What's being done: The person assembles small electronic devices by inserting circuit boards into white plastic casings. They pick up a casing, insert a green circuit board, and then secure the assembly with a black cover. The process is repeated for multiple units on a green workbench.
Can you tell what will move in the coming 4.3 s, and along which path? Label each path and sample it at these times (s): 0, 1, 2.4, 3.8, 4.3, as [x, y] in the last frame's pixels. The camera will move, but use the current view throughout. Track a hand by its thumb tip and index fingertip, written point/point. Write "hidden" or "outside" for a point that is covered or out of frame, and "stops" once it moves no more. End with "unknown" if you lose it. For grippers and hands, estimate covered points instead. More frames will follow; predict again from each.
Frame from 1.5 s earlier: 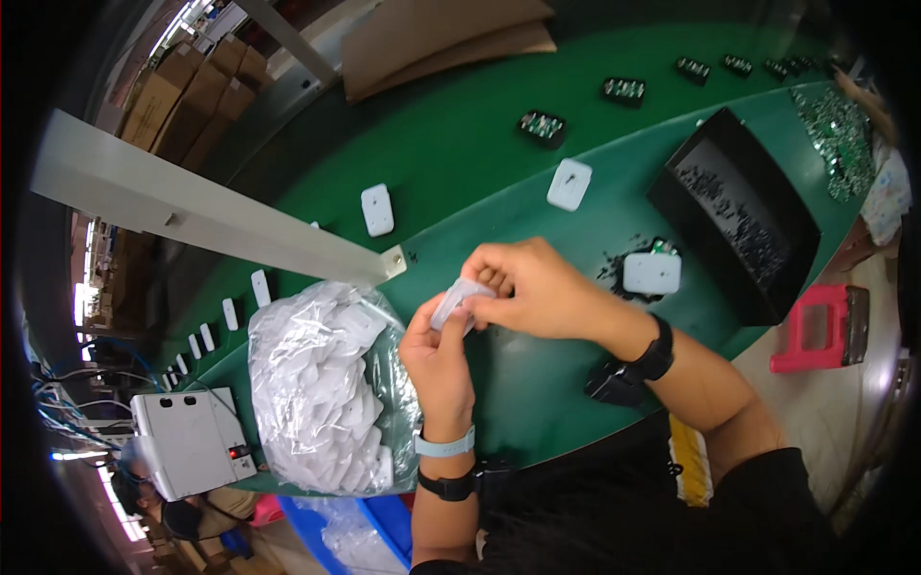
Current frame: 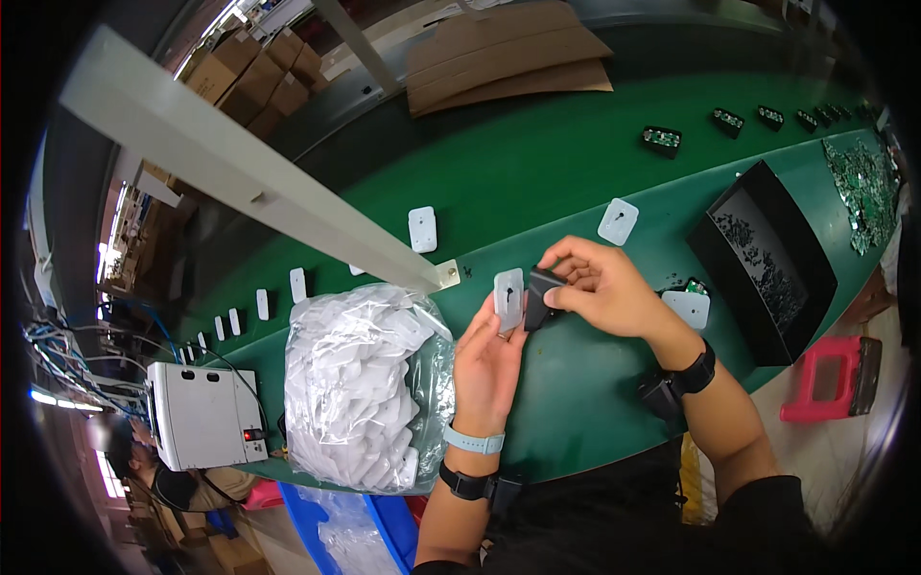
white plastic cover: [508, 299] [517, 297] [435, 223] stops
white plastic cover: hidden hidden [441, 290] [509, 309] [516, 313]
left hand: [492, 311]/[504, 282] [526, 324]/[508, 296] [480, 315]/[448, 291] [525, 321]/[504, 286] [526, 324]/[514, 289]
right hand: [548, 298]/[546, 271] [540, 303]/[529, 272] [656, 268]/[657, 268] [544, 306]/[541, 291] [539, 315]/[546, 305]

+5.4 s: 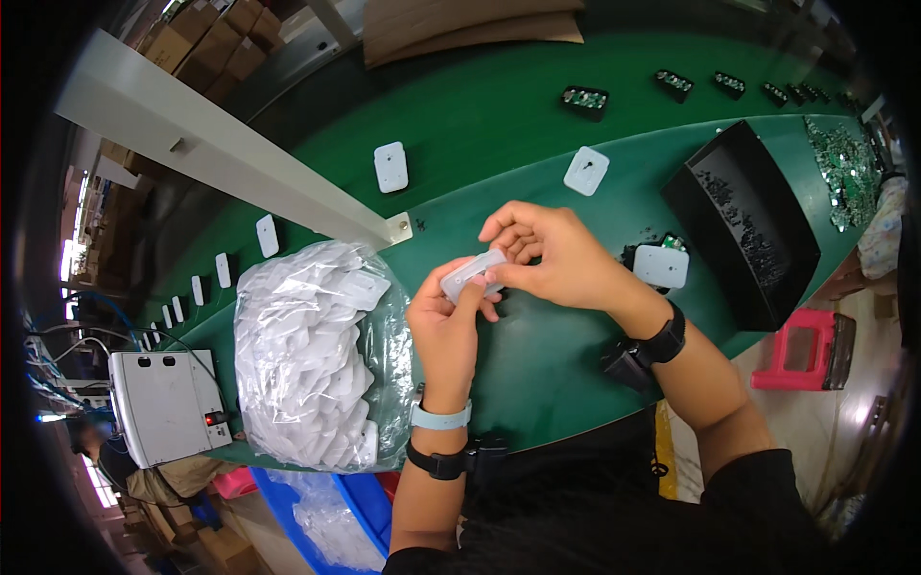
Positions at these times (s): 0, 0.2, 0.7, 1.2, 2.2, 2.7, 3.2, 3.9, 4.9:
white plastic cover: [473, 275] [473, 277] [450, 277] [432, 265] [476, 251] [476, 252] [492, 255] [420, 175] [393, 165]
black casing with circuit board: [584, 101] [584, 101] [564, 98] [492, 189] [501, 246] [499, 244] hidden hidden hidden
left hand: [480, 275]/[477, 257] [479, 274]/[479, 262] [469, 261]/[479, 252] [434, 253]/[462, 235] [476, 273]/[479, 244] [491, 275]/[461, 239] [477, 269]/[476, 245] [480, 263]/[459, 250] [446, 276]/[411, 260]
right hand: [494, 275]/[488, 241] [491, 275]/[485, 242] [556, 105]/[567, 87] [529, 172]/[516, 140] [502, 253]/[494, 221] [502, 265]/[483, 221] [501, 266]/[487, 220] [457, 169]/[444, 144] [621, 257]/[620, 254]

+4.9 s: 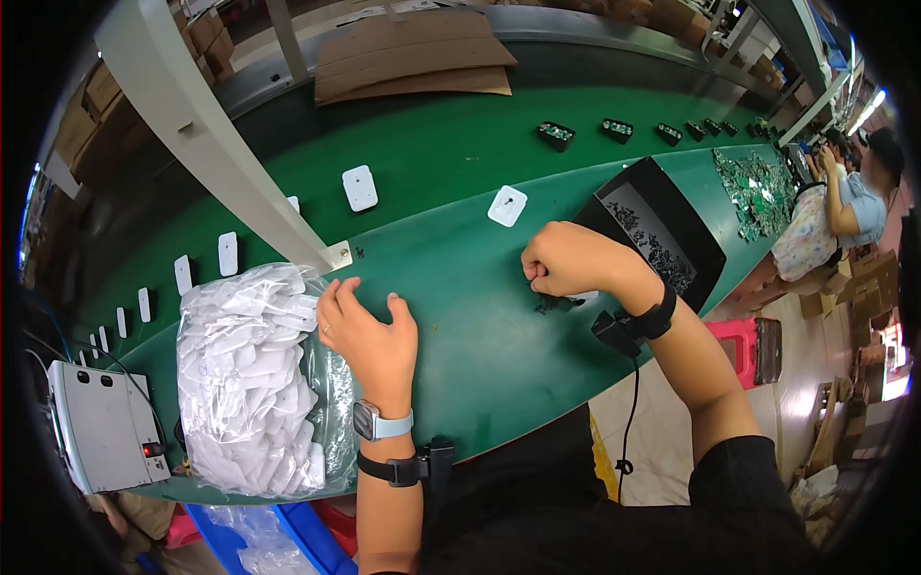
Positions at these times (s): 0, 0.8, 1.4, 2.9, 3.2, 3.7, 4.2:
white plastic cover: hidden [401, 290] [415, 284] [433, 277] [434, 276] [437, 282] [421, 292]
left hand: [386, 299]/[354, 283] [410, 296]/[392, 285] [413, 294]/[393, 268] [436, 304]/[421, 273] [434, 303]/[421, 272] [425, 297]/[419, 278] [423, 294]/[427, 288]
right hand: [542, 278]/[542, 276] [437, 287]/[431, 279] [442, 285]/[435, 279] [449, 283]/[454, 258] [444, 282]/[456, 256] [443, 291]/[434, 262] [438, 298]/[421, 260]

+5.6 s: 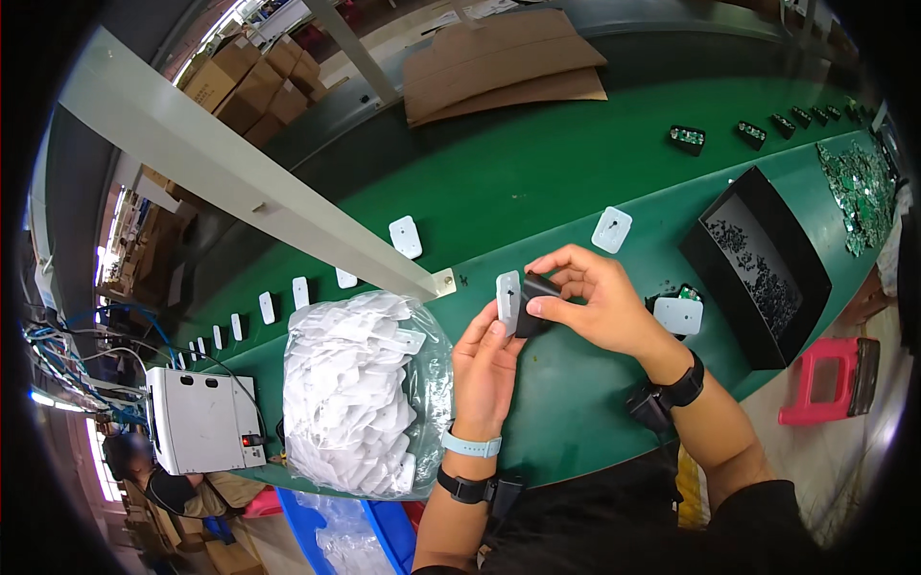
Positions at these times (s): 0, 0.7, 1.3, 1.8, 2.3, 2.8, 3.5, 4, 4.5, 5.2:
white plastic cover: [508, 302] [522, 309] [487, 256] [444, 229] stops
white plastic cover: hidden hidden hidden hidden hidden [425, 329] [461, 310] [515, 315] [526, 318] [512, 316]
left hand: [496, 322]/[504, 294] [523, 337]/[517, 307] [519, 318]/[473, 298] [513, 322]/[504, 315] [476, 323]/[449, 312] [457, 326]/[448, 321] [475, 320]/[457, 305] [489, 321]/[515, 298] [495, 320]/[520, 306] [516, 314]/[522, 308]
right hand: [534, 306]/[532, 276] [537, 310]/[534, 286] [506, 246]/[504, 225] [478, 179]/[484, 155] [657, 287]/[661, 287] [649, 293]/[655, 290] [527, 315]/[528, 309] [527, 312]/[532, 306] [531, 315]/[527, 297] [535, 268]/[545, 231]

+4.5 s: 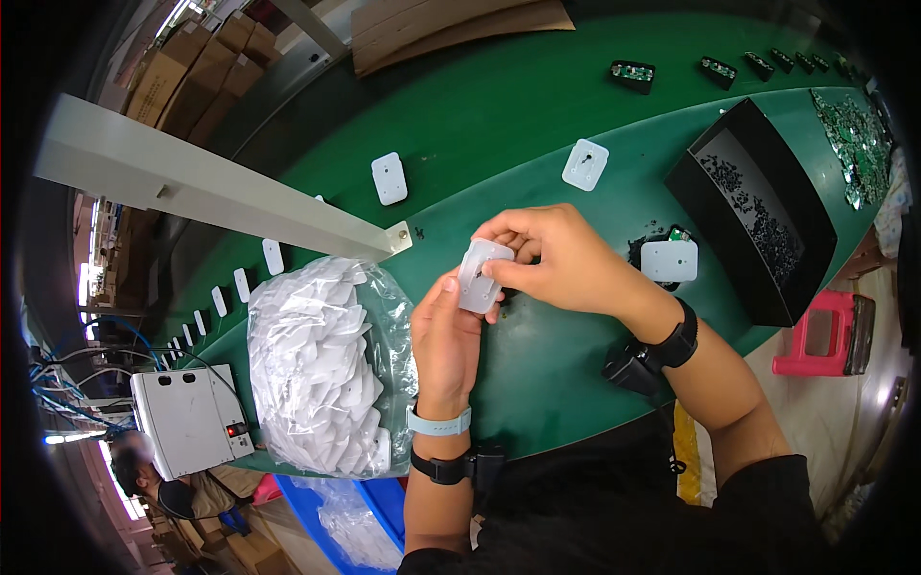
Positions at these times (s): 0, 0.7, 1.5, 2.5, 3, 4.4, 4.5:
white plastic cover: [484, 275] [470, 272] [432, 270] [470, 262] [472, 257] [401, 175] [401, 175]
black casing with circuit board: [630, 75] [630, 75] [500, 182] [489, 259] hidden hidden hidden
left hand: [452, 278]/[480, 259] [478, 268]/[485, 261] [446, 270]/[453, 255] [466, 283]/[466, 255] [475, 278]/[441, 248] [511, 268]/[504, 260] [509, 268]/[503, 261]
right hand: [492, 269]/[487, 249] [492, 215]/[501, 171] [513, 198]/[492, 155] [493, 268]/[490, 235] [482, 259]/[476, 219] [581, 150]/[574, 99] [588, 163]/[580, 106]

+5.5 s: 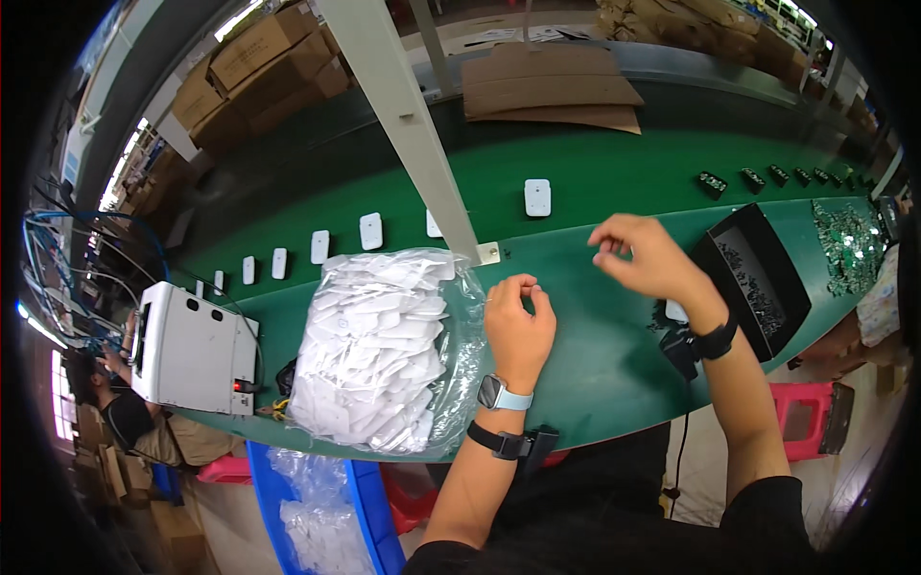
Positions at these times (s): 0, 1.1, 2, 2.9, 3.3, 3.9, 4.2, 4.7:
black device with white cover: [676, 310] [676, 310] [680, 304] [701, 321] [707, 313] stops
pinch of small black parts: hidden hidden hidden hidden hidden [747, 298] [773, 283] [657, 269]
left hand: [534, 289]/[528, 282] [503, 294]/[474, 278] [548, 295]/[547, 283] [543, 298]/[541, 285] [537, 298]/[536, 284] [529, 300]/[530, 288] stops
right hand: [604, 262]/[598, 243] outside/[681, 574] [677, 317]/[669, 287] [698, 311]/[685, 294] [657, 316]/[642, 300] [747, 311]/[738, 294] [771, 289]/[766, 282] [656, 282]/[652, 277]

